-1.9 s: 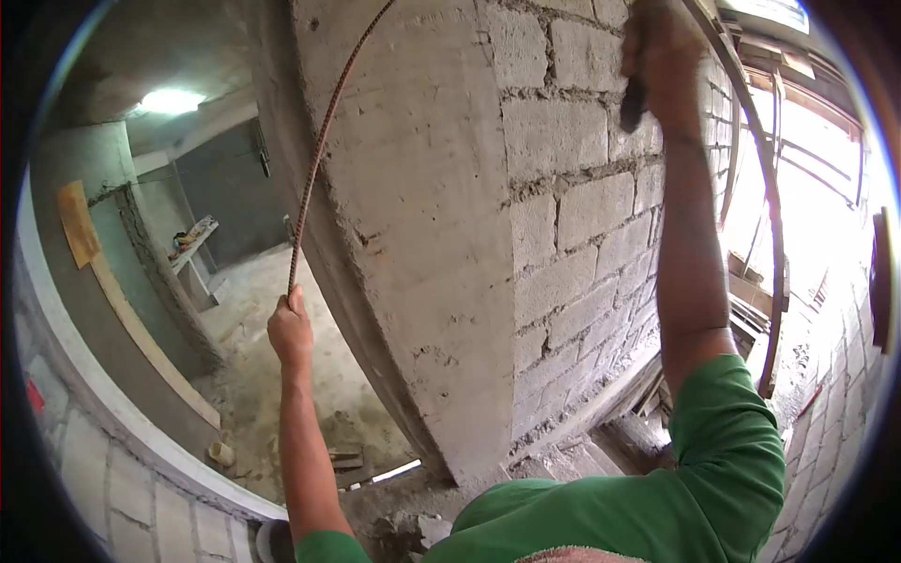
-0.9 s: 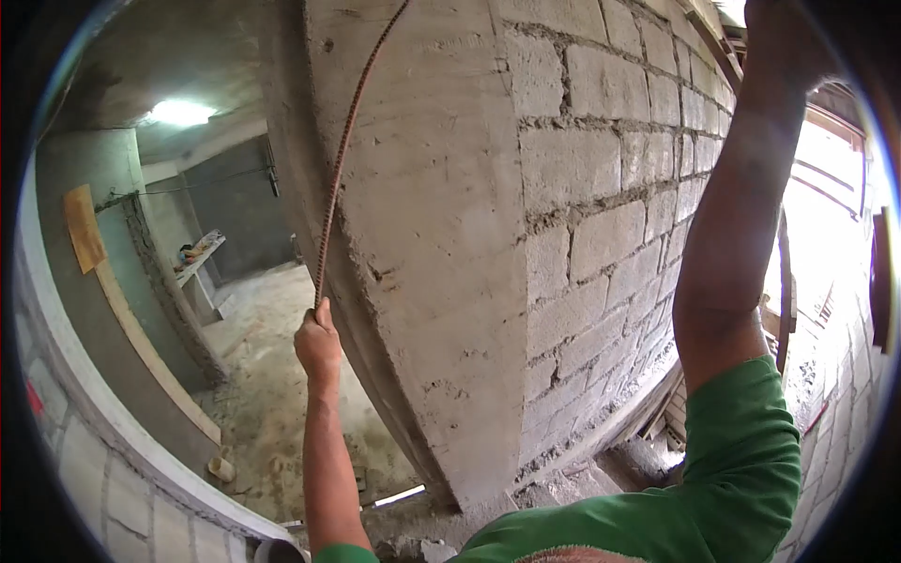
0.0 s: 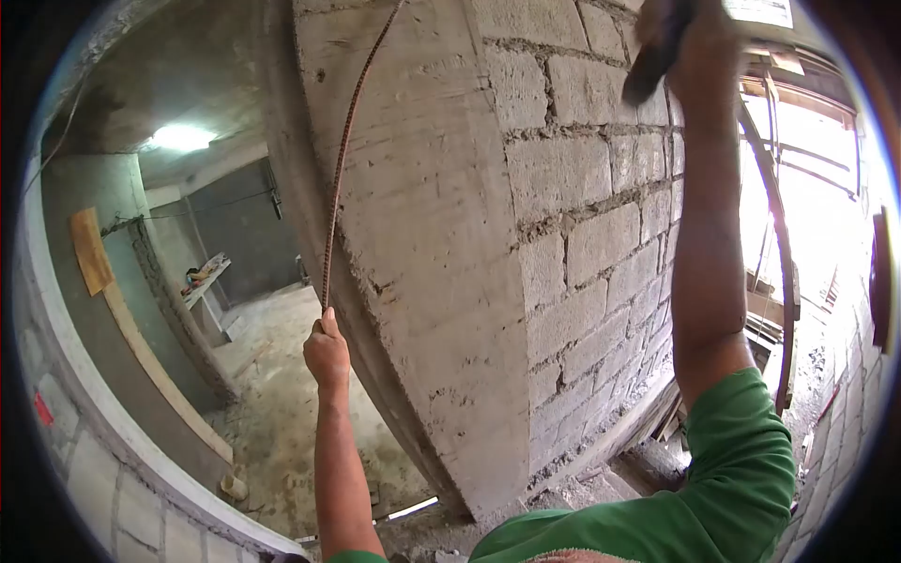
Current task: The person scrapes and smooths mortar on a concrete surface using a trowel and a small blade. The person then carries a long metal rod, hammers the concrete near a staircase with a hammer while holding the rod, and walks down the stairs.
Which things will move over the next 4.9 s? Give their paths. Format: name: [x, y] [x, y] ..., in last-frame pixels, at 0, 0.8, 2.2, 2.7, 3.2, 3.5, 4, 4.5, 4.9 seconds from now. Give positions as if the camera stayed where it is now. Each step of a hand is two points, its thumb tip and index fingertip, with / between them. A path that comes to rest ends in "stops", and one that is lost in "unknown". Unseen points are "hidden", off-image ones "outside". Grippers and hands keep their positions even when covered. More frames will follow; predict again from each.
long metal rebar rod: [341, 159] [355, 169] [350, 176] [357, 187] [359, 198] [361, 198] [371, 172] [369, 179] [387, 306]
claw hammer with wrapped handle: [662, 49] [650, 101] [538, 111] [670, 43] [552, 87] [598, 50] [561, 76] [524, 67] [646, 361]
left hand: [328, 310]/[331, 325] [329, 298]/[328, 320] [322, 303]/[316, 323] [336, 301]/[337, 322] [341, 301]/[341, 329] [341, 300]/[341, 331] [345, 312]/[345, 322] [346, 318]/[345, 343] [386, 426]/[386, 439]
right hand: outside outside/[643, 12] [535, 135]/[547, 160] [651, 16]/[615, 34] [551, 104]/[542, 132] [508, 102]/[514, 112] [557, 93]/[558, 121] [508, 72]/[529, 89] [645, 385]/[641, 405]

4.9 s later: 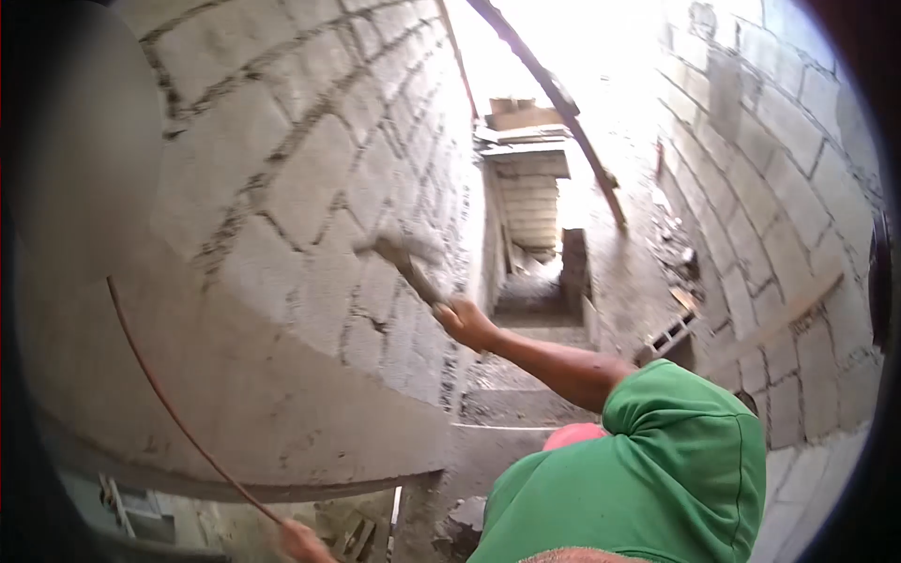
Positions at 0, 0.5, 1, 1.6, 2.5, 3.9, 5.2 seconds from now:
long metal rebar rod: [182, 425] [442, 400] [495, 387] [610, 302] [642, 161] [599, 77] [630, 98]
claw hammer with wrapped handle: [420, 281] [675, 407] [694, 450] [730, 369] [739, 271] [699, 166] [679, 133]
left hand: [284, 517]/[298, 524] [491, 466]/[496, 477] [502, 421]/[506, 430] [613, 342]/[607, 343] [641, 167]/[643, 173] [599, 83]/[599, 84] [629, 96]/[631, 98]
right hand: [437, 308]/[451, 323] [687, 420]/[689, 417] [697, 465]/[709, 470] [733, 382]/[740, 387] [740, 275]/[746, 281] [699, 167]/[703, 169] [680, 133]/[686, 135]

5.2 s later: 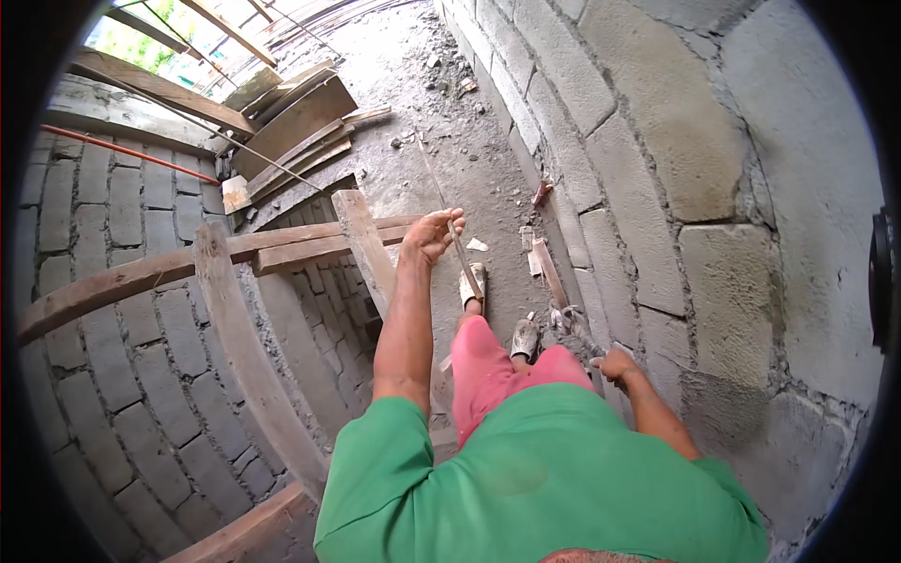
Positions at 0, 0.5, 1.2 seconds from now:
long metal rebar rod: [449, 220] [448, 218] [409, 217]
claw hammer with wrapped handle: [591, 345] [603, 383] [587, 328]
left hand: [447, 210]/[453, 210] [454, 220]/[456, 223] [420, 232]/[417, 230]
right hand: [592, 363]/[605, 372] [603, 387]/[614, 396] [587, 335]/[599, 346]

